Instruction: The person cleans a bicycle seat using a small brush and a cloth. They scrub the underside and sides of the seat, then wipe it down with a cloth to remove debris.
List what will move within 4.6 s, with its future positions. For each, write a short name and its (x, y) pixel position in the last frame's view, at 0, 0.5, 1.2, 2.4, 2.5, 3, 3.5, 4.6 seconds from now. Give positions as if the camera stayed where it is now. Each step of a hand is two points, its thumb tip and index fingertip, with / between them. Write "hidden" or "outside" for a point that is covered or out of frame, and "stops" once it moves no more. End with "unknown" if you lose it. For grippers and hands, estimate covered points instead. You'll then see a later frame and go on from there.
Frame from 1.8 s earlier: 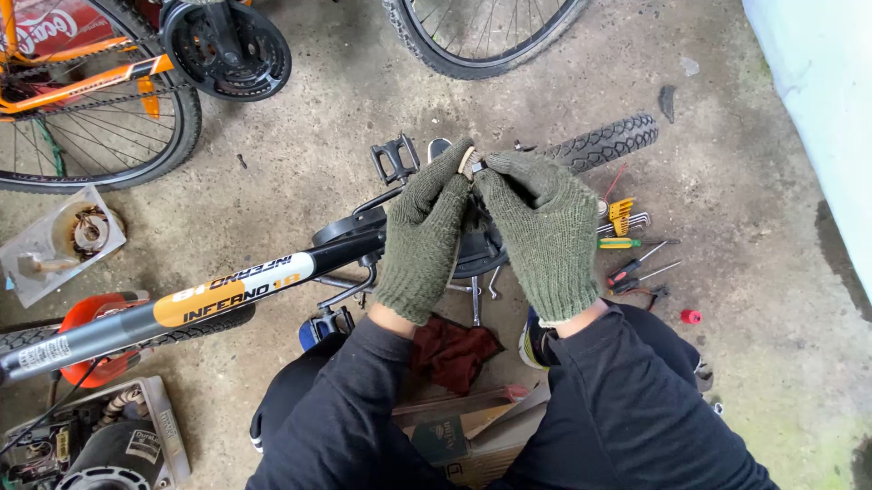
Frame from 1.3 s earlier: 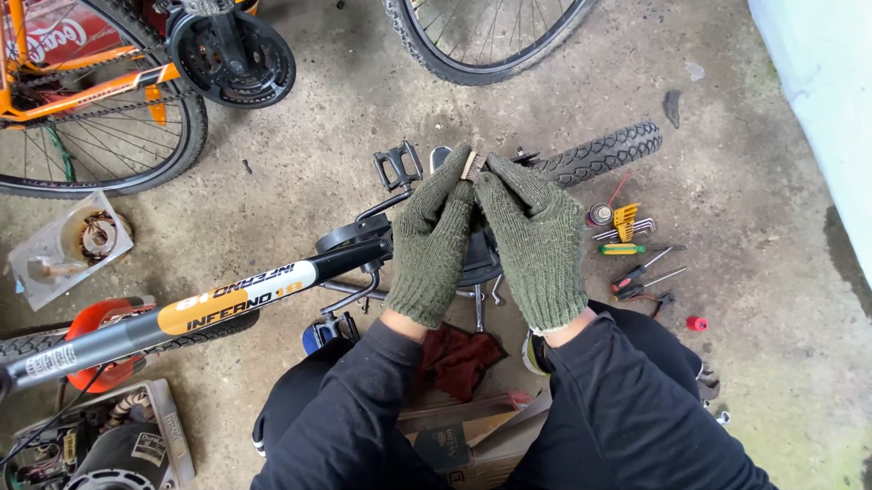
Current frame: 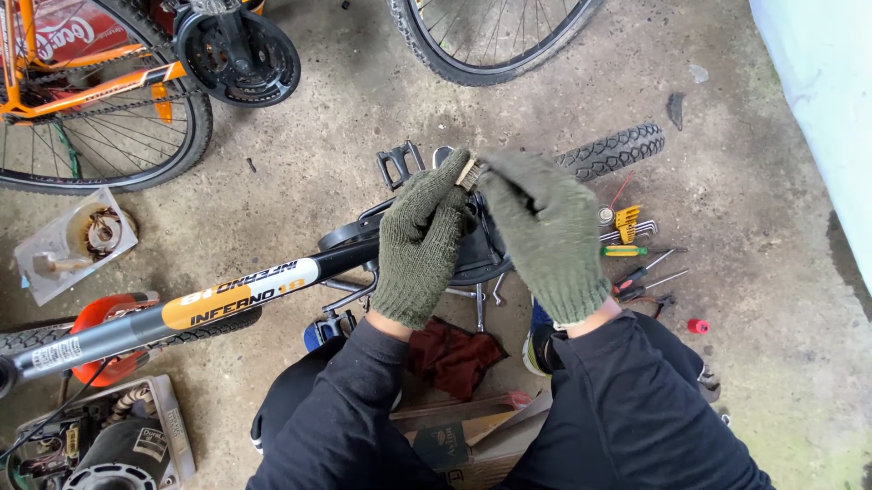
small cream-handled wire brush: (465, 174) (453, 171) (449, 174) (446, 180) (446, 180) (446, 182) (436, 171) (450, 177)
small metal nut: (484, 167) (469, 173) (461, 168) (457, 180) (457, 177) (458, 177) (475, 163) (464, 179)
left hand: (462, 189)/(467, 158) (452, 194)/(454, 158) (457, 196)/(452, 156) (456, 192)/(453, 159) (457, 190)/(452, 159) (449, 193)/(450, 167) (436, 176)/(433, 151) (451, 197)/(451, 162)
right hand: (479, 180)/(479, 152) (467, 185)/(473, 165) (466, 190)/(464, 160) (454, 200)/(463, 184) (458, 197)/(459, 177) (457, 197)/(456, 175) (481, 182)/(475, 167) (462, 205)/(463, 173)

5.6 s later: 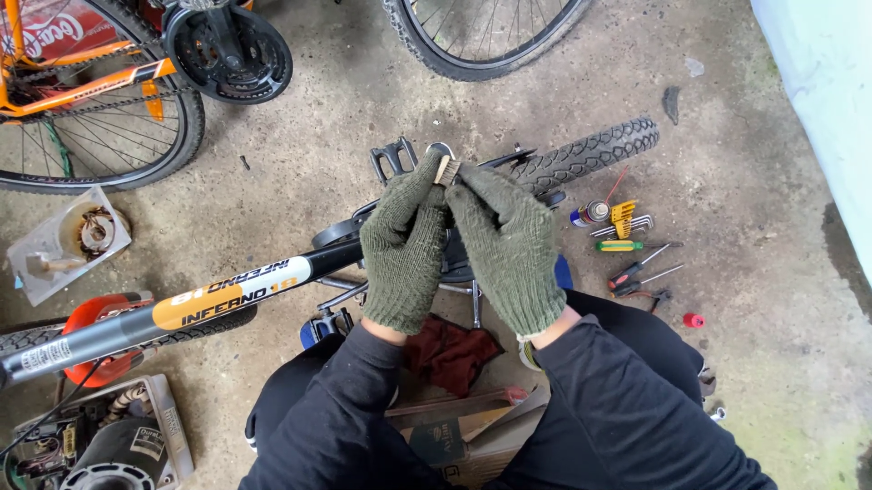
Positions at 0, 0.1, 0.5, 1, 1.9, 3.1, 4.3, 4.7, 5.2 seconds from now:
small cream-handled wire brush: (443, 173) (450, 173) (452, 173) (451, 173) (448, 173) (451, 176) (420, 200) (440, 209) (442, 208)
left hand: (444, 192)/(443, 154) (452, 197)/(451, 157) (452, 197)/(449, 158) (455, 200)/(449, 161) (451, 195)/(444, 155) (449, 207)/(446, 162) (430, 203)/(434, 176) (430, 204)/(432, 176) (427, 211)/(441, 172)
right hand: (456, 200)/(459, 168) (466, 192)/(463, 162) (463, 190)/(462, 161) (455, 182)/(462, 151) (460, 188)/(459, 160) (465, 190)/(463, 157) (492, 197)/(477, 183) (486, 197)/(479, 187) (495, 205)/(485, 187)

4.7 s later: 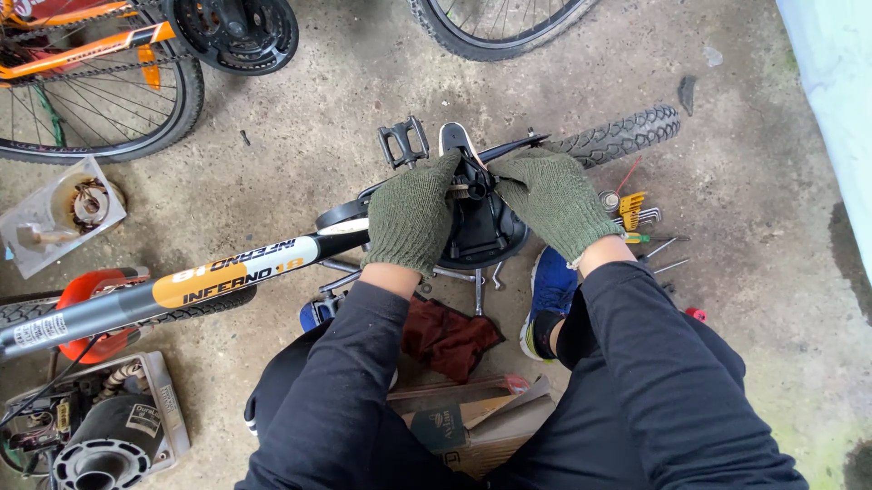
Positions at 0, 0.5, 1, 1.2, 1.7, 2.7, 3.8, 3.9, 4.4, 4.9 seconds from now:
right hand: (498, 180)/(490, 169) (507, 189)/(496, 169) (503, 186)/(494, 165) (508, 193)/(493, 164) (504, 186)/(495, 166) (507, 189)/(497, 167) (512, 188)/(496, 167) (510, 194)/(495, 162) stops

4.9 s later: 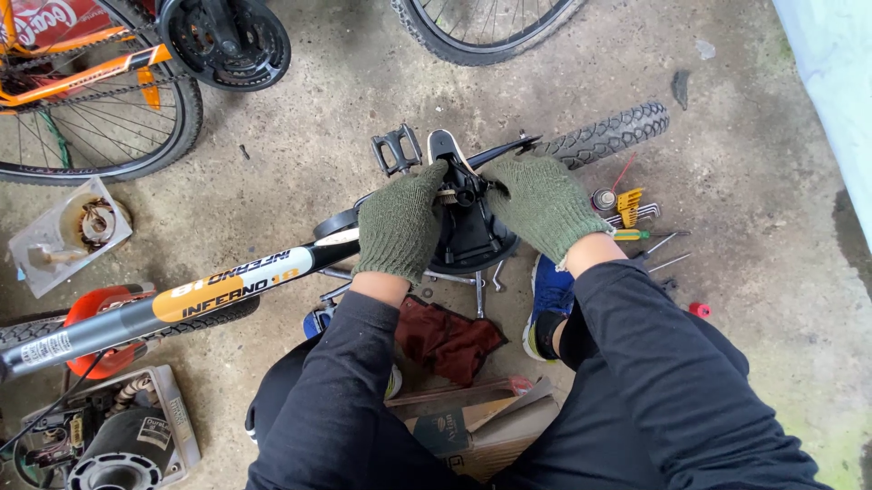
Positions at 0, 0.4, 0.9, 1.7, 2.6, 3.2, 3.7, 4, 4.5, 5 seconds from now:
small cream-handled wire brush: (441, 195) (441, 193) (437, 190) (438, 197) (383, 188) (396, 217) (403, 206) (413, 197) (421, 202) (423, 206)
left hand: (434, 200)/(441, 166) (430, 199)/(440, 164) (428, 197)/(437, 164) (431, 201)/(441, 165) (427, 187)/(411, 152) (435, 214)/(441, 204) (414, 201)/(412, 191) (417, 190)/(416, 184) (429, 195)/(422, 188) (432, 198)/(421, 197)
right hand: (497, 195)/(488, 172) (494, 197)/(493, 181) (476, 200)/(483, 175) (490, 194)/(481, 171) (437, 199)/(427, 173) (459, 217)/(458, 167) (499, 222)/(525, 219) (485, 193)/(488, 170) (465, 199)/(486, 176) (483, 188)/(488, 189)

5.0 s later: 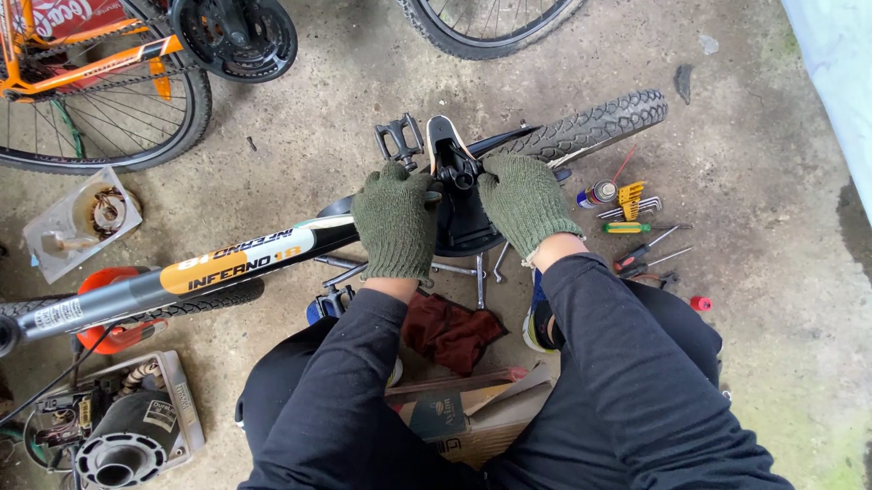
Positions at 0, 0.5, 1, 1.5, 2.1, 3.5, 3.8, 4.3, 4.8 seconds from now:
right hand: (487, 179)/(492, 181) (466, 204)/(483, 184) (467, 197)/(488, 176) (484, 175)/(486, 183) (493, 182)/(494, 177) (496, 180)/(497, 179) (496, 180)/(496, 178) (473, 183)/(493, 173) (476, 179)/(497, 173)

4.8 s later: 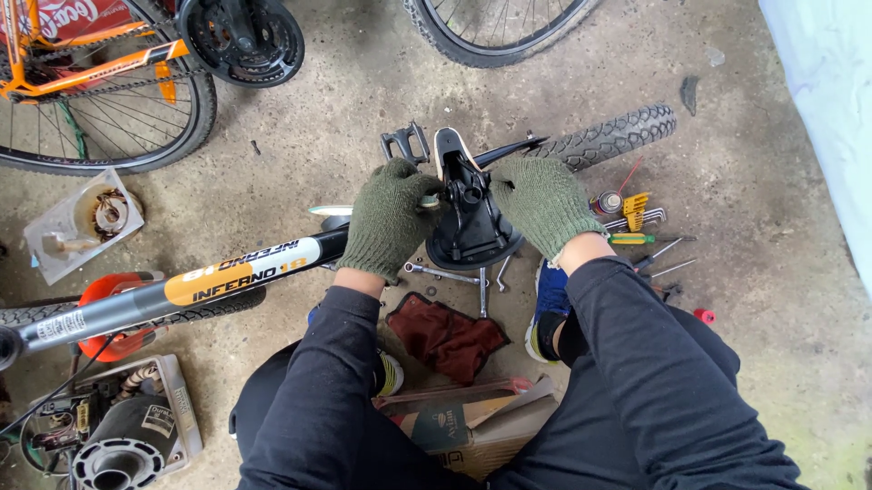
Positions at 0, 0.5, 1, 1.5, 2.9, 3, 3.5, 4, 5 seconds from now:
right hand: (482, 184)/(503, 178) (502, 185)/(505, 185) (501, 185)/(504, 183) (483, 190)/(495, 182) (495, 195)/(486, 176) (497, 193)/(484, 172) (494, 196)/(482, 179) (500, 190)/(491, 177) (497, 187)/(489, 178)

